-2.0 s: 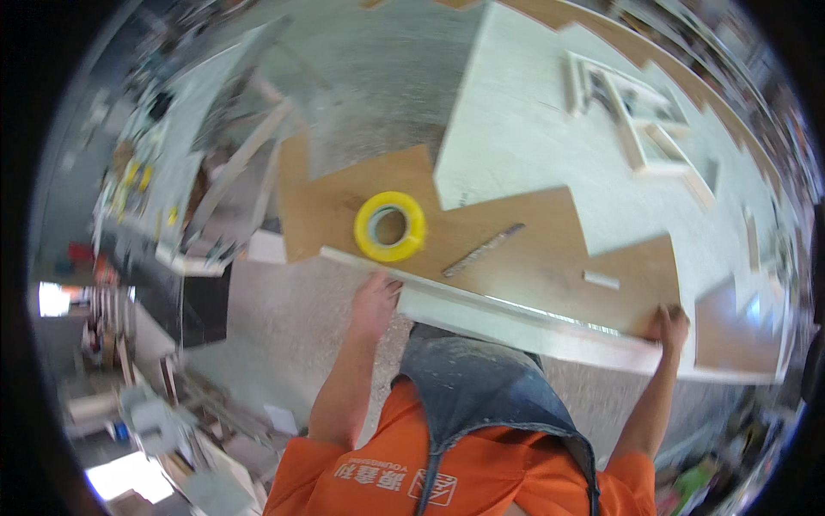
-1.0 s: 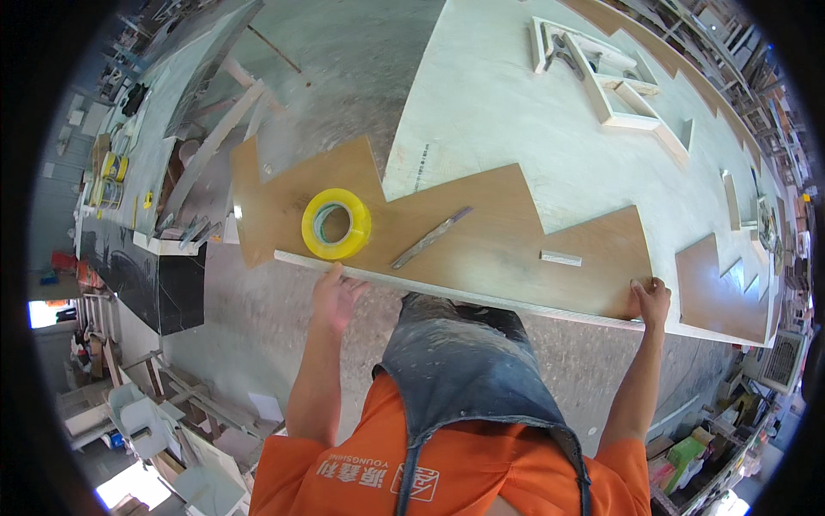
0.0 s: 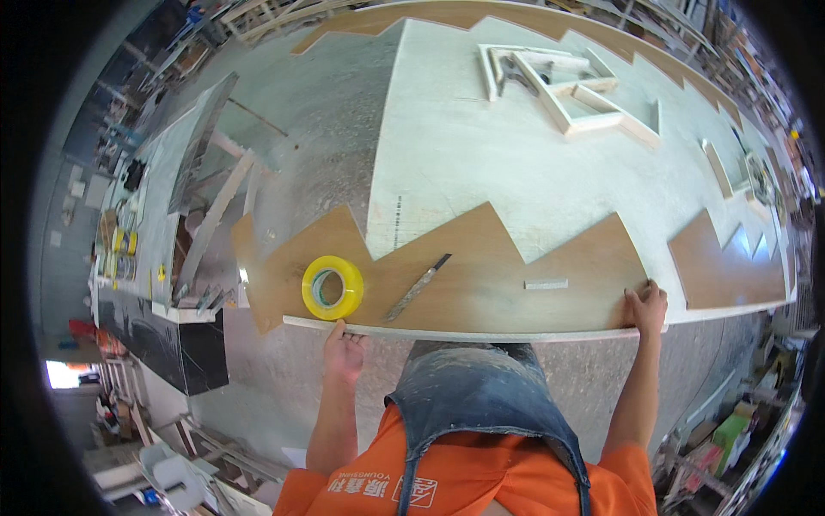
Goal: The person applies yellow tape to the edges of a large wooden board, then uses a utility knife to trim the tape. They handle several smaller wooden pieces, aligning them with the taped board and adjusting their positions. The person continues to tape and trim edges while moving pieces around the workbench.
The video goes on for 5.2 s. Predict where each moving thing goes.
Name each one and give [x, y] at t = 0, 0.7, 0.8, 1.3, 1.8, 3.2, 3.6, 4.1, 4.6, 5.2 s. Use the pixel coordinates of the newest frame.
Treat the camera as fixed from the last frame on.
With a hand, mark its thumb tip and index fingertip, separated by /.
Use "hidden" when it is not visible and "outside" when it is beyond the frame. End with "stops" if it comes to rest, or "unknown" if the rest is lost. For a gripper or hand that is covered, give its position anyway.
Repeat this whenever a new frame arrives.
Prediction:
brown zigzag board with white edge: [436, 281] [433, 281] [433, 284] [433, 282] [433, 284] [474, 278] [467, 277] [431, 284] [448, 280] [470, 270]
left hand: [339, 321]/[347, 315] [347, 320]/[353, 313] [347, 318]/[354, 311] [348, 320]/[355, 314] [343, 320]/[352, 313] [331, 309]/[346, 305] [341, 314]/[354, 307] [356, 321]/[367, 317] [343, 317]/[354, 312] [333, 296]/[349, 297]
right hand: [628, 293]/[651, 280] [641, 321]/[634, 319] [642, 321]/[635, 319] [646, 321]/[638, 318] [642, 325]/[634, 321] [622, 326]/[618, 323] [626, 324]/[622, 323] [642, 327]/[636, 321] [630, 331]/[627, 326] [620, 325]/[616, 321]

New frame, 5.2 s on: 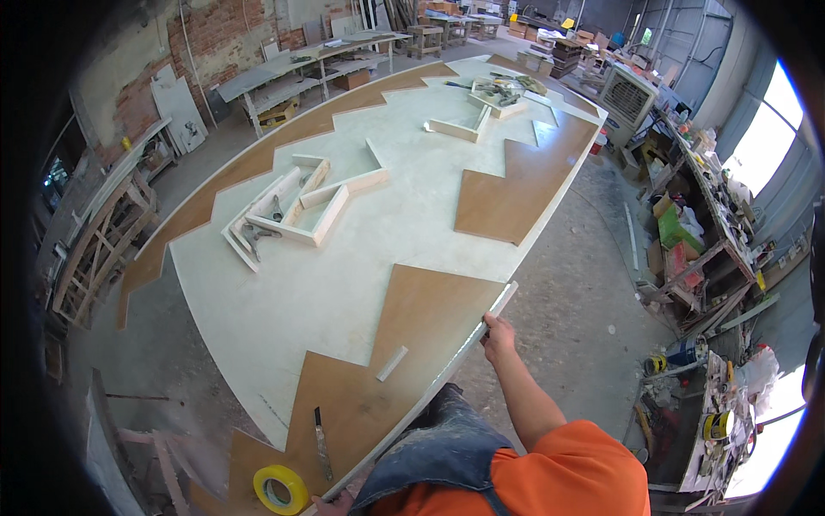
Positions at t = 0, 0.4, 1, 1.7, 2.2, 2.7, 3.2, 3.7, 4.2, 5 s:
brown zigzag board with white edge: [346, 400] [349, 399] [345, 402] [369, 391] stops
brown zigzag board with white edge: [535, 181] [535, 181] [535, 181] [535, 181] [535, 181] [535, 181] [533, 178] [533, 172] [520, 184] [532, 199]
left hand: [303, 492]/[314, 483] [308, 492]/[319, 482] [316, 495]/[326, 483] [406, 413]/[413, 409] [534, 270]/[525, 258] [546, 211]/[538, 195] [551, 208]/[546, 205] [550, 204]/[544, 201] [506, 187]/[494, 187] [519, 200]/[508, 200]
right hand: [488, 313]/[485, 313] [490, 312]/[485, 313] [489, 313]/[485, 314] [543, 307]/[535, 311] [588, 266]/[586, 265] [590, 199]/[588, 193] [580, 176]/[569, 165] [572, 163]/[566, 160] [554, 137]/[553, 129] [563, 147]/[559, 140]

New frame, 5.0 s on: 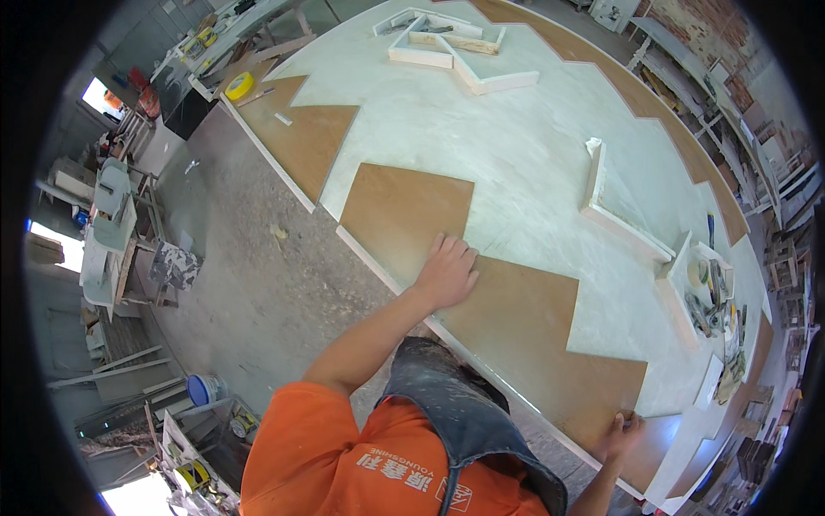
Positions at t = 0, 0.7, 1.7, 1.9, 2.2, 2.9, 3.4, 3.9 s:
brown zigzag board with white edge: [496, 316] [483, 309] [471, 294] [466, 293] [465, 294] [462, 292] stops
left hand: [474, 274]/[473, 254] [335, 237]/[335, 233] [335, 226]/[338, 215] [332, 225]/[336, 215] stops
right hand: [619, 417]/[634, 413] [592, 474]/[582, 474] [581, 450]/[580, 445] [580, 449]/[579, 443] [580, 450]/[579, 444] stops

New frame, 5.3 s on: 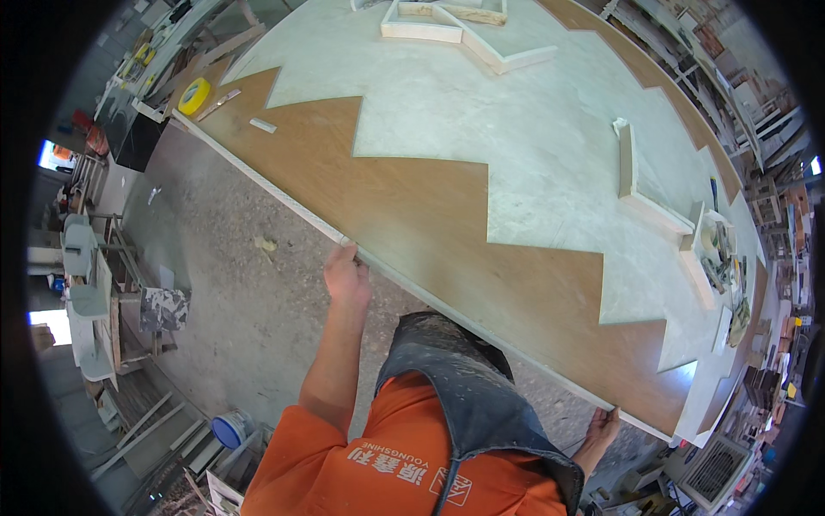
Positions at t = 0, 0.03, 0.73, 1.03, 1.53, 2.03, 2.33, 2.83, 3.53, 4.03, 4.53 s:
brown zigzag board with white edge: [240, 115] [240, 115] [237, 116] [234, 116] [236, 114] [239, 110] [248, 107] [249, 106] [244, 107] [245, 110] [308, 161]
brown zigzag board with white edge: [496, 286] [496, 287] [513, 287] [532, 299] [530, 306] [518, 309] [529, 329] [533, 340] [516, 326] [530, 332] [524, 297]
left hand: [351, 244]/[353, 231] [351, 244]/[353, 231] [321, 222]/[332, 217] [328, 224]/[337, 222] [330, 227]/[341, 227] [341, 164]/[353, 157] [345, 163]/[361, 161] [347, 164]/[359, 163] [346, 161]/[355, 160] [352, 162]/[359, 162] [343, 186]/[348, 163]
right hand: [618, 407]/[615, 400] [618, 407]/[614, 400] [626, 406]/[621, 401] [626, 406]/[622, 400] [625, 408]/[621, 403] [615, 404]/[611, 398] [614, 409]/[608, 404] [616, 414]/[611, 410] [613, 409]/[609, 404] [616, 411]/[610, 405] [610, 395]/[599, 389]

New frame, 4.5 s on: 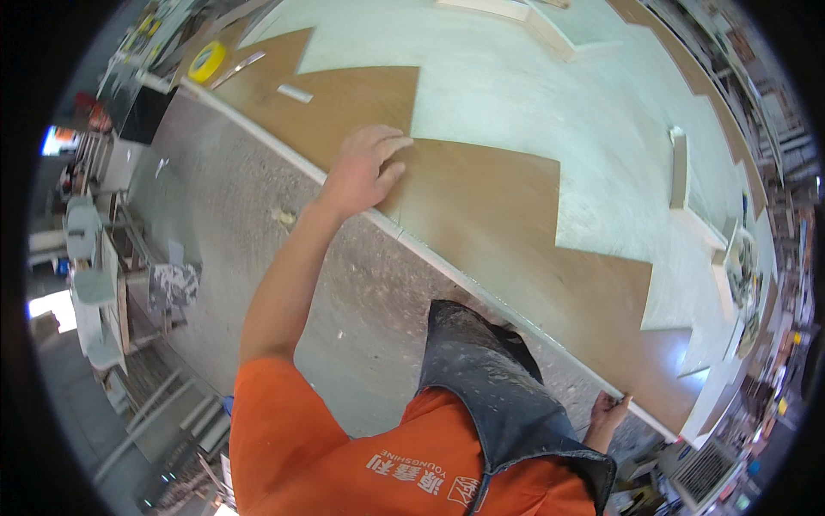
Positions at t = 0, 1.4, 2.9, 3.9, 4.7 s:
brown zigzag board with white edge: [552, 284] [669, 389] stops
left hand: [398, 173]/[404, 146] [399, 237]/[401, 208] [619, 378]/[640, 357] [711, 414]/[717, 405] [712, 404]/[714, 398]
right hand: [632, 393]/[621, 385] [435, 260]/[448, 237] [575, 459]/[573, 457] [629, 485]/[627, 483] [713, 424]/[712, 421]

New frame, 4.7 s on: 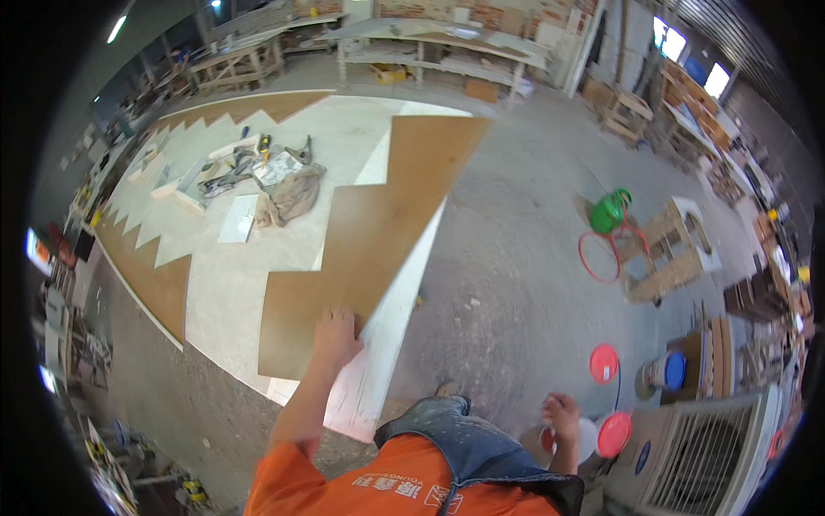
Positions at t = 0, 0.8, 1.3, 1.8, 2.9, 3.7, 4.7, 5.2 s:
shorter brown zigzag board: [371, 232] [384, 209] [375, 239] [367, 239] [359, 312] [304, 368] [275, 371] [271, 367]
left hand: [354, 339]/[350, 325] [392, 310]/[377, 302] [403, 278]/[398, 276] [367, 280]/[350, 279] [281, 311]/[260, 301] [223, 365]/[222, 361] [204, 349]/[204, 342] [203, 348]/[202, 341]
right hand: [554, 400]/[552, 395] [474, 171]/[468, 176] [470, 158]/[471, 165] [468, 153]/[466, 162] [549, 286]/[542, 288] [540, 423]/[534, 424] [503, 462]/[500, 456] [498, 462]/[496, 455]

